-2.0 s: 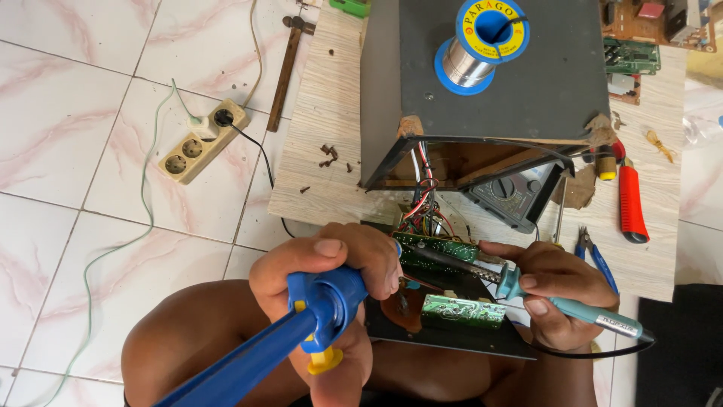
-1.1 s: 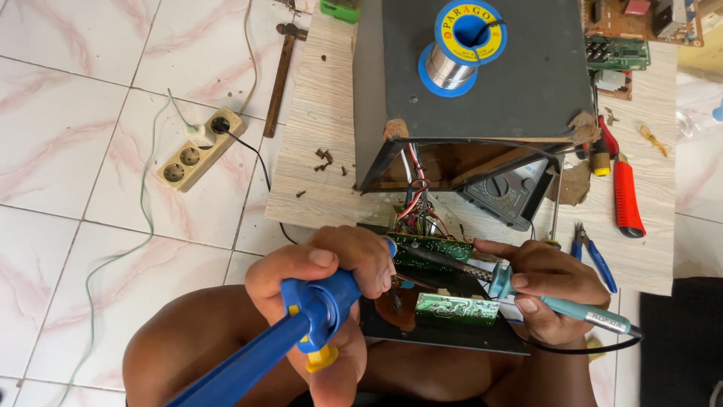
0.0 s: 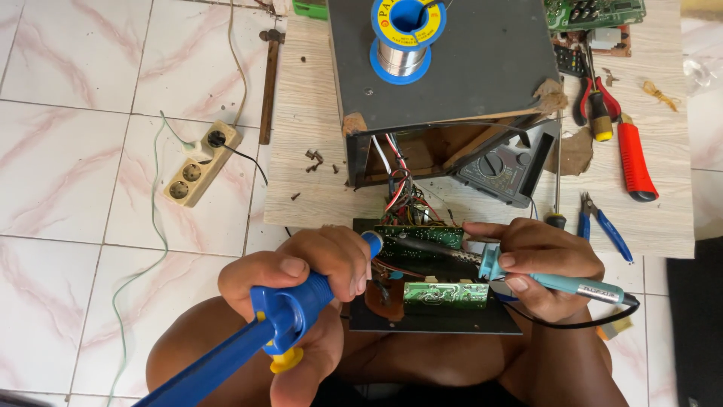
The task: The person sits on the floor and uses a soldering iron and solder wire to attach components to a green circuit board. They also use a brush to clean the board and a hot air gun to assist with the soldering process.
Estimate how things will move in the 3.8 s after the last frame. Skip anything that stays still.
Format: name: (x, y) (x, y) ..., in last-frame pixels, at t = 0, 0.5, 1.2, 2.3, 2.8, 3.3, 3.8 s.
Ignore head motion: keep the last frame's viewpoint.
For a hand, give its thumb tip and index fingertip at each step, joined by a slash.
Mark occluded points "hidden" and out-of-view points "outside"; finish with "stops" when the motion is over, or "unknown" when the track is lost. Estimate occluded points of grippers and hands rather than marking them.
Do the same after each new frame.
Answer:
teal soldering iron: (497, 263) (497, 264) (498, 264) (585, 246) (607, 303) (622, 248) (632, 210)
blue and yellow desoldering pump: (285, 317) (289, 324) (319, 335) (193, 372) (102, 305) (19, 245) outside
left hand: outside/(290, 272) outside/(294, 284) outside/(325, 295) (284, 379)/(184, 340) unknown
right hand: (508, 281)/(507, 264) (508, 283)/(506, 268) (508, 280)/(506, 265) (627, 264)/(616, 249) (694, 343)/(653, 304) (453, 278)/(444, 281) (663, 243)/(668, 221)

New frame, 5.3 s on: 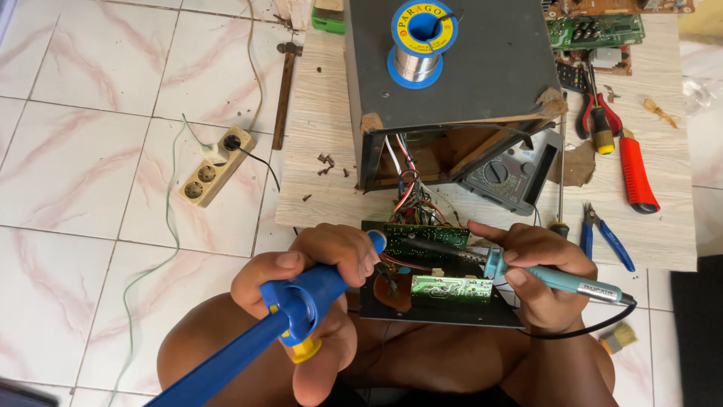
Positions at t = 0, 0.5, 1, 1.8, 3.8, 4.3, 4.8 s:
teal soldering iron: (499, 266) (495, 266) (498, 267) (500, 266) (710, 217) outside outside
blue and yellow desoldering pump: (296, 309) (305, 311) (322, 323) (353, 333) hidden hidden hidden
blue spool of solder wire: (419, 44) (419, 44) (419, 44) (419, 44) (419, 44) (419, 44) (396, 68)
left hand: (309, 402)/(294, 262) (322, 406)/(305, 268) outside/(323, 280) (383, 405)/(359, 299) unknown
right hand: (510, 272)/(516, 263) (503, 280)/(508, 269) (504, 281)/(507, 269) (506, 278)/(509, 268) outside outside outside

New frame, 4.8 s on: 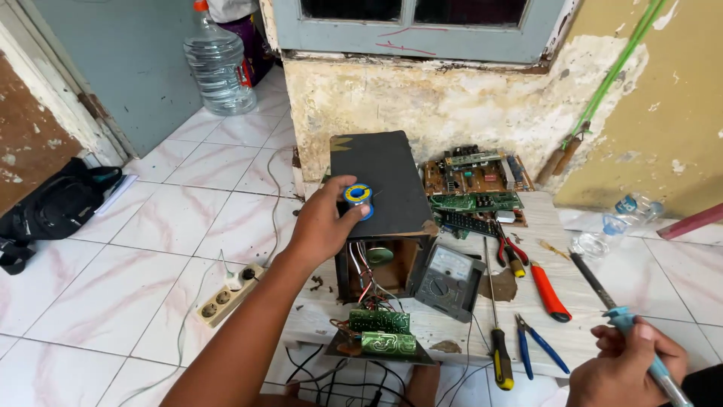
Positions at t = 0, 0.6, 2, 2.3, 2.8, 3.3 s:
teal soldering iron: (624, 322) (471, 331) (421, 343) (422, 341) stops
blue spool of solder wire: (359, 201) (279, 313) (303, 316) stops
left hand: (362, 211)/(350, 182) (304, 331)/(298, 305) (320, 332)/(312, 310) stops
right hand: (649, 333)/(647, 332) (484, 344)/(489, 330) (432, 342)/(436, 336) (434, 341)/(438, 335) (435, 339)/(437, 334) (429, 335)/(435, 331)

